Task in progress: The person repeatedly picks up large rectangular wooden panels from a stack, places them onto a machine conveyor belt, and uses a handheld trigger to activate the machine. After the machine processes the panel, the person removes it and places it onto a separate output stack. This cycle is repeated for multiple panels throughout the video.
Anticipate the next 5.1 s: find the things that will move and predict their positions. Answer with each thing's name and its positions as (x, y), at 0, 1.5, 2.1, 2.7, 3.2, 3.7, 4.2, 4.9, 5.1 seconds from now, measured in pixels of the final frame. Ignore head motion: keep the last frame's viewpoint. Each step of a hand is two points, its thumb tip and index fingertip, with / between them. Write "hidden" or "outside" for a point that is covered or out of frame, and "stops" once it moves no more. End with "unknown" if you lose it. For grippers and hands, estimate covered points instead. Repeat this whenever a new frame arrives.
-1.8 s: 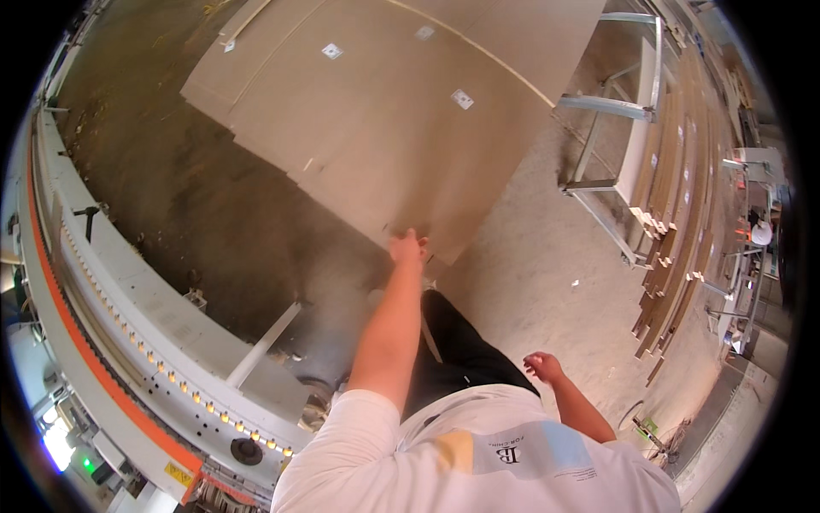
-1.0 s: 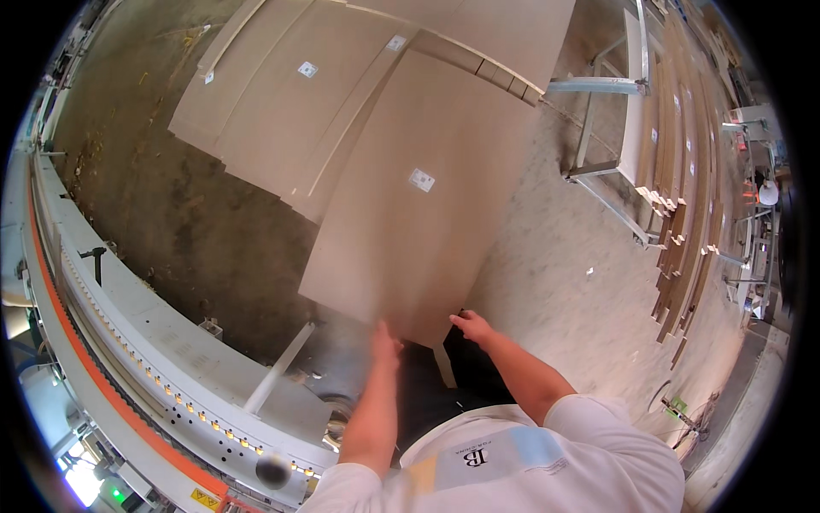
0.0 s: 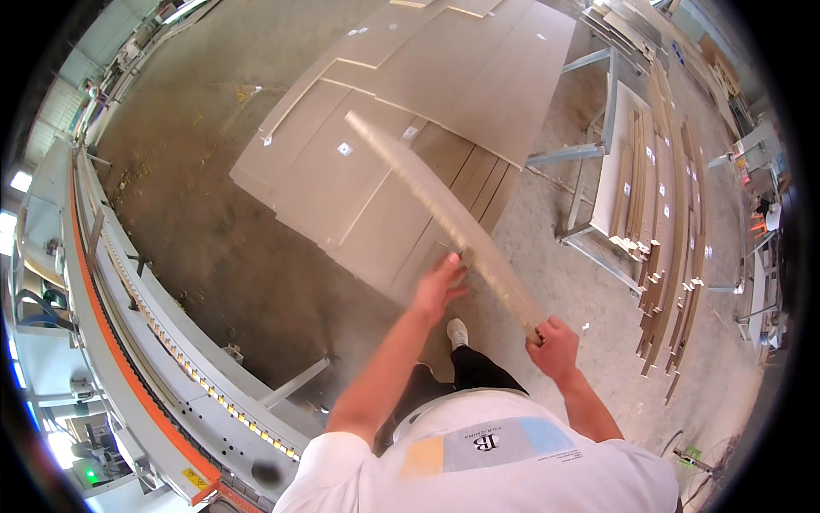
wide rectangular wooden panel: (451, 215) (345, 448) (340, 442) (338, 447) (336, 462) (336, 458) (338, 465) stops
air blow gun with hose: hidden outside outside outside outside (411, 468) outside outside outside
left hand: (450, 256)/(458, 262) (402, 481)/(400, 471) outside outside outside (416, 473)/(408, 470) (455, 509)/(446, 509) (499, 511)/(488, 507) outside
right hand: (537, 340)/(544, 341) (436, 355)/(435, 356) (426, 379)/(432, 373) (441, 402)/(445, 392) (426, 407)/(431, 396) (432, 385)/(436, 390) (423, 386)/(426, 390) (414, 393)/(418, 392) (415, 392)/(420, 390)

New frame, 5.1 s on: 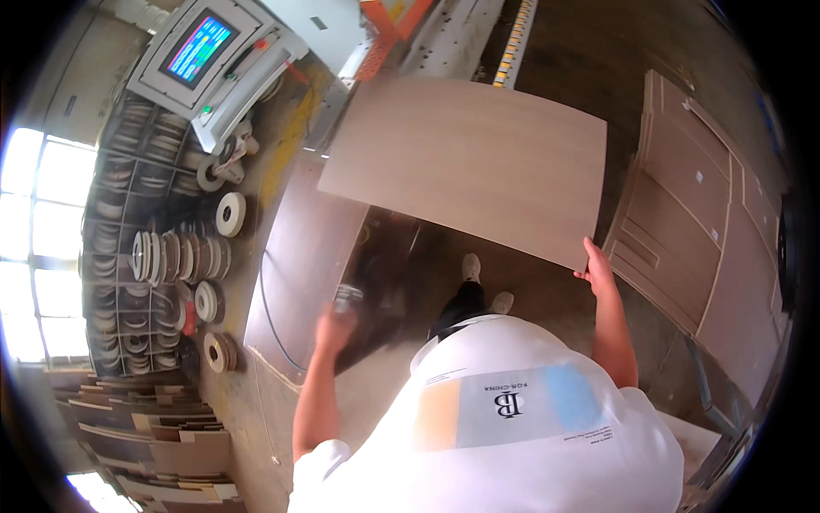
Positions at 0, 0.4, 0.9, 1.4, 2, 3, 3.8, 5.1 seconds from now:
wide rectangular wooden panel: (469, 164) (470, 162) (470, 165) (465, 163) (471, 173) (469, 172) (459, 166) outside
air blow gun with hose: (346, 299) (419, 329) (317, 281) (438, 272) (325, 236) (326, 235) (385, 208) (505, 242)
left hand: (352, 310)/(341, 309) (414, 344)/(405, 331) (327, 285)/(326, 292) (434, 284)/(430, 282) (339, 247)/(336, 255) (338, 246)/(332, 253) (405, 219)/(402, 211) (492, 253)/(475, 245)
right hand: (587, 238)/(577, 245) (586, 236)/(579, 246) (589, 234)/(579, 244) (592, 239)/(580, 248) (591, 247)/(581, 258) (589, 247)/(580, 257) (556, 248)/(563, 258) (598, 345)/(593, 345)

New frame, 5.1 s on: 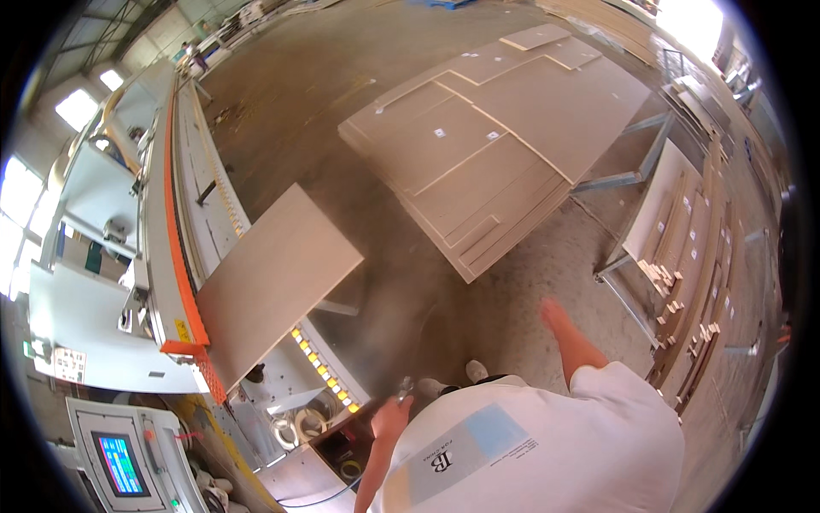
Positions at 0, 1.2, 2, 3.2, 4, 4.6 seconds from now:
air blow gun with hose: (405, 389) (351, 448) (176, 445) hidden hidden hidden
left hand: (410, 399)/(399, 405) (377, 444)/(362, 438) (204, 435)/(209, 435) (431, 310)/(432, 307) (497, 228)/(496, 232) (535, 166)/(535, 172)
right hand: (543, 302)/(541, 307) (469, 273)/(465, 280) (491, 333)/(493, 335) (541, 317)/(539, 323) (551, 293)/(550, 299) (578, 302)/(574, 308)

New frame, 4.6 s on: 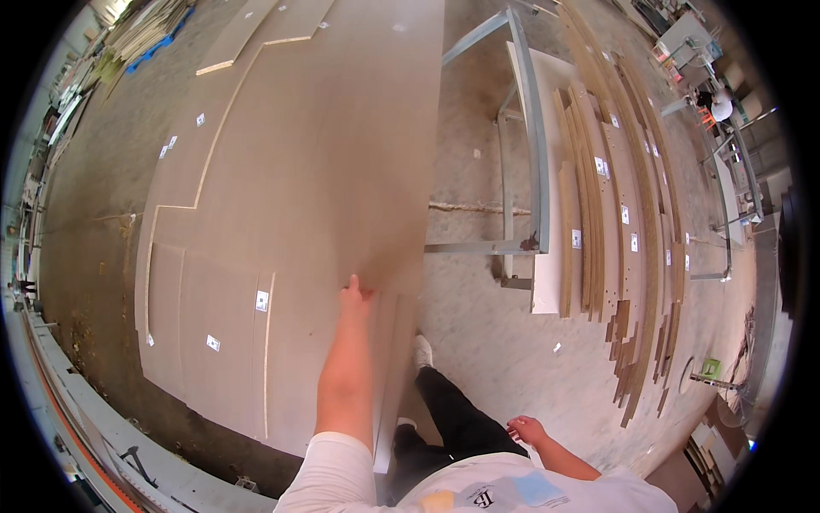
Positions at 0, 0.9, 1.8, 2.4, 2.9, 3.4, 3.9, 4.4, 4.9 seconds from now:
long wooden panel: (378, 109) (333, 342) (414, 500) outside outside outside outside outside outside
left hand: (352, 273)/(358, 274) (340, 452)/(344, 449) outside/(390, 512) outside outside outside outside outside outside
right hand: (510, 423)/(507, 425) (450, 427)/(450, 426) (438, 504)/(443, 496) outside (456, 491)/(473, 472) outside/(437, 505) outside/(378, 512) (366, 484)/(376, 481) (359, 384)/(357, 385)

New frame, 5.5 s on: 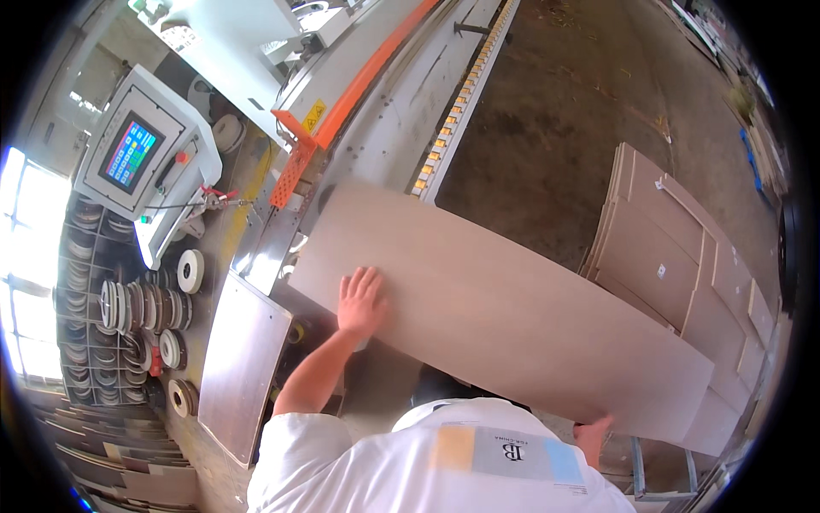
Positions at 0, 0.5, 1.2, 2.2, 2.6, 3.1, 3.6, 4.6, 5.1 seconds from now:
long wooden panel: (512, 321) (479, 299) (466, 261) (772, 319) stops
narrow wooden strip: (640, 308) (640, 308) (640, 308) (640, 308) (640, 308) (640, 308) (640, 308) (633, 323) (622, 383)
left hand: (384, 301)/(378, 276) (322, 262)/(315, 243) (328, 233)/(321, 217) (372, 287)/(381, 290) (375, 285)/(380, 286) (383, 287)/(384, 286) (538, 329)/(535, 327) (605, 327)/(612, 309) (606, 358)/(618, 357)
right hand: (611, 406)/(601, 400) (577, 396)/(564, 389) (596, 354)/(582, 354) (480, 419)/(487, 422) (486, 432)/(487, 432) (511, 443)/(503, 436) (511, 459)/(503, 457) (544, 487)/(536, 485) (582, 481)/(590, 482)

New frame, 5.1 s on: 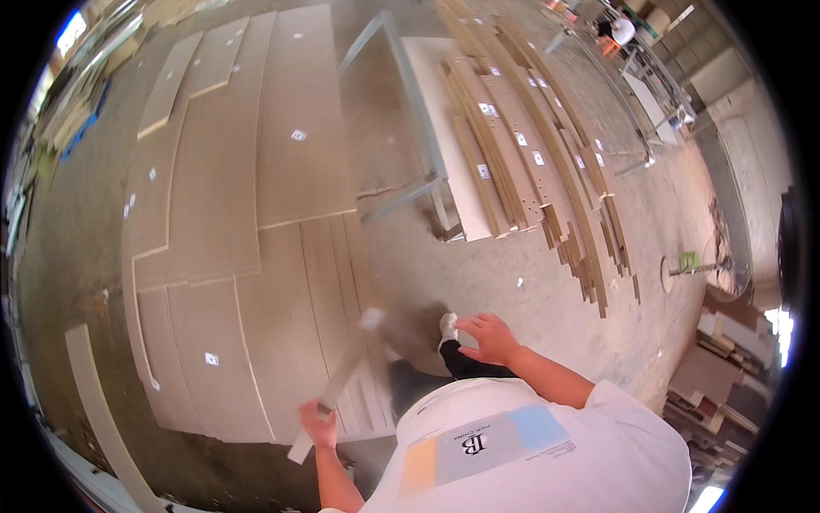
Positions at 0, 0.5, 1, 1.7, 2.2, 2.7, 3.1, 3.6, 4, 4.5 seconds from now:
narrow wooden strip: (337, 382) (463, 239) (504, 153) (504, 127) (502, 127) (502, 127) hidden hidden hidden hidden
long wooden panel: (220, 160) (220, 160) (220, 160) (220, 160) (220, 160) (220, 160) (220, 160) (218, 177) (232, 176) (245, 216)
left hand: (332, 413)/(320, 400) (426, 262)/(423, 238) (460, 324)/(449, 304) (450, 352)/(436, 343) (435, 345)/(422, 342) (380, 349)/(377, 342) (299, 300)/(300, 300) (258, 267)/(262, 271) (283, 266)/(286, 269) (319, 344)/(320, 344)
right hand: (464, 350)/(458, 326) (516, 284)/(518, 261) (523, 189)/(535, 178) (527, 182)/(539, 168) (526, 188)/(530, 172) (488, 211)/(487, 216) (502, 276)/(506, 275) (519, 304)/(524, 303) (487, 287)/(491, 285) (480, 281)/(484, 277)

